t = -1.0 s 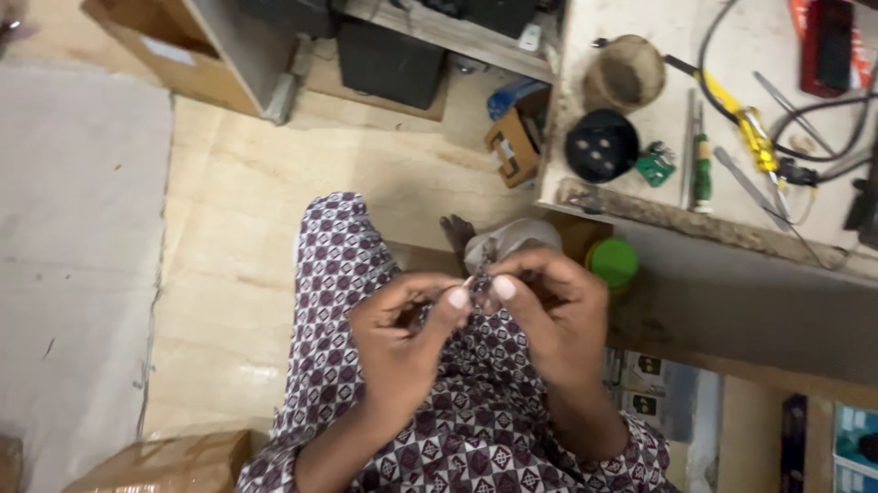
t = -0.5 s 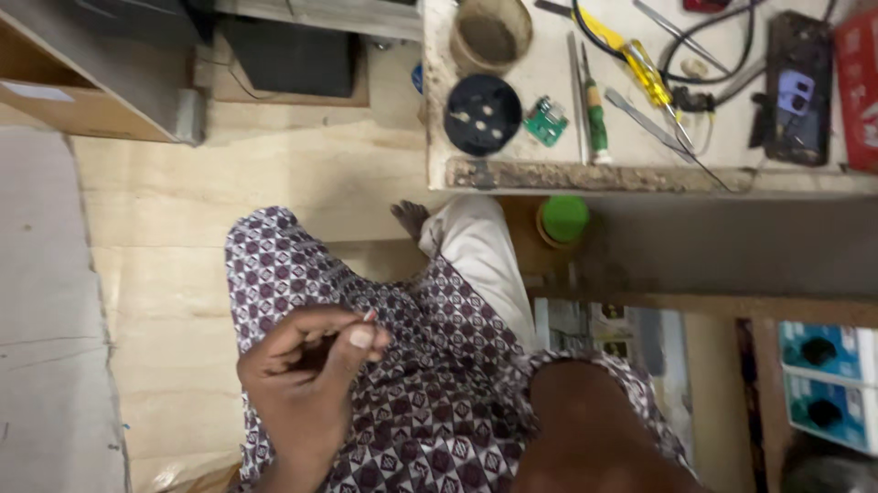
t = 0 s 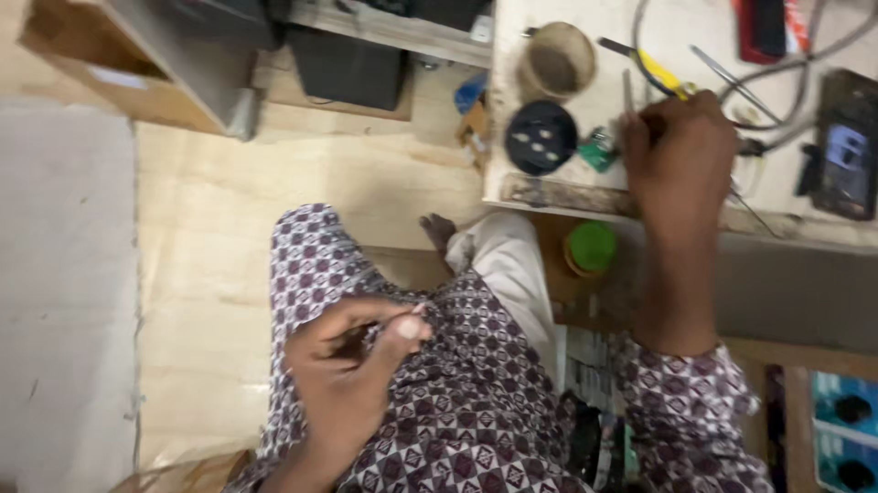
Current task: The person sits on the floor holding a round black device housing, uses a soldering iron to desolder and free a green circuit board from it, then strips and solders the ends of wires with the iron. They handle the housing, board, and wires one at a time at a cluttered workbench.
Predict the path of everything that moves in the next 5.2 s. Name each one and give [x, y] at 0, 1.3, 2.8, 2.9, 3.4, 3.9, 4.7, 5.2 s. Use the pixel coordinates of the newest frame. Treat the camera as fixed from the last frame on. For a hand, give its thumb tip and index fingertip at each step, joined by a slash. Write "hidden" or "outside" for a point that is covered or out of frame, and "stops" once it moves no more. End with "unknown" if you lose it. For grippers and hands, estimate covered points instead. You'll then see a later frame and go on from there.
short wires with yellow LED: [416, 311] [415, 299] [437, 308] [440, 307] [430, 301] [426, 300] [434, 293] [435, 293]
metal tweezers: [630, 112] [537, 337] [521, 285] [520, 287] [518, 308] [515, 297] [503, 297] [502, 325]
left hand: [411, 321]/[410, 311] [418, 299]/[407, 297] [428, 323]/[428, 317] [431, 322]/[430, 314] [424, 313]/[421, 302] [422, 310]/[425, 303] [421, 300]/[437, 295] [424, 298]/[435, 292]
right hand: [642, 124]/[649, 123] [496, 311]/[521, 302] [485, 298]/[460, 288] [468, 305]/[451, 295] [444, 302]/[445, 294] [466, 295]/[451, 290] [443, 300]/[452, 291] [455, 295]/[462, 283]

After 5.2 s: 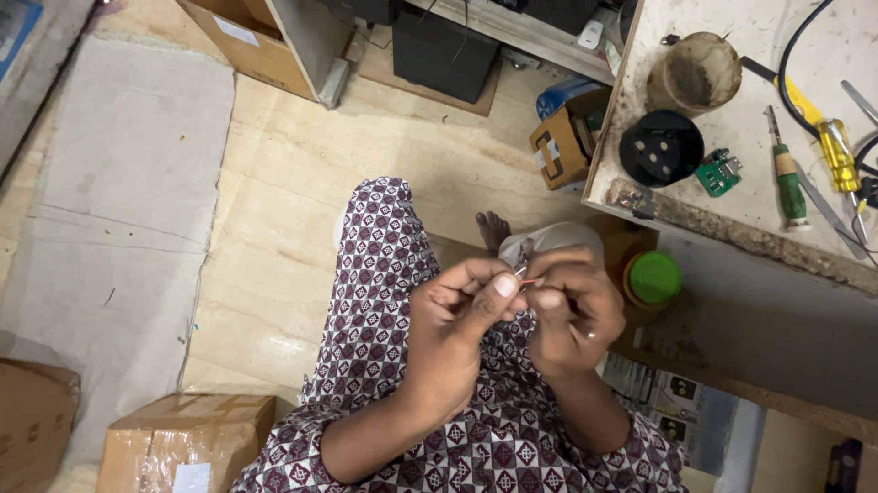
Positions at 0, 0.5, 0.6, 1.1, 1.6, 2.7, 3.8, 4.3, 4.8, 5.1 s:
short wires with yellow LED: [520, 281] [513, 282] [514, 281] [518, 279] [523, 277] [483, 284] [493, 307] [490, 303] [477, 304] [483, 314]
metal tweezers: [583, 326] [601, 300] [600, 296] [608, 309] [592, 331] [604, 302] [608, 302] [602, 305] [597, 307] [602, 338]
left hand: [509, 283]/[518, 280] [509, 286]/[512, 283] [510, 287]/[512, 285] [505, 283]/[511, 281] [511, 284]/[521, 281] [509, 277]/[514, 271] [522, 313]/[524, 305] [515, 311]/[516, 305] [506, 311]/[508, 305] [510, 320]/[511, 320]
right hand: [543, 286]/[549, 276] [534, 290]/[536, 280] [537, 289]/[536, 285] [539, 292]/[550, 258] [539, 276]/[546, 270] [565, 270]/[546, 285] [541, 305]/[541, 293] [527, 297]/[541, 300] [538, 306]/[542, 283] [535, 347]/[526, 309]

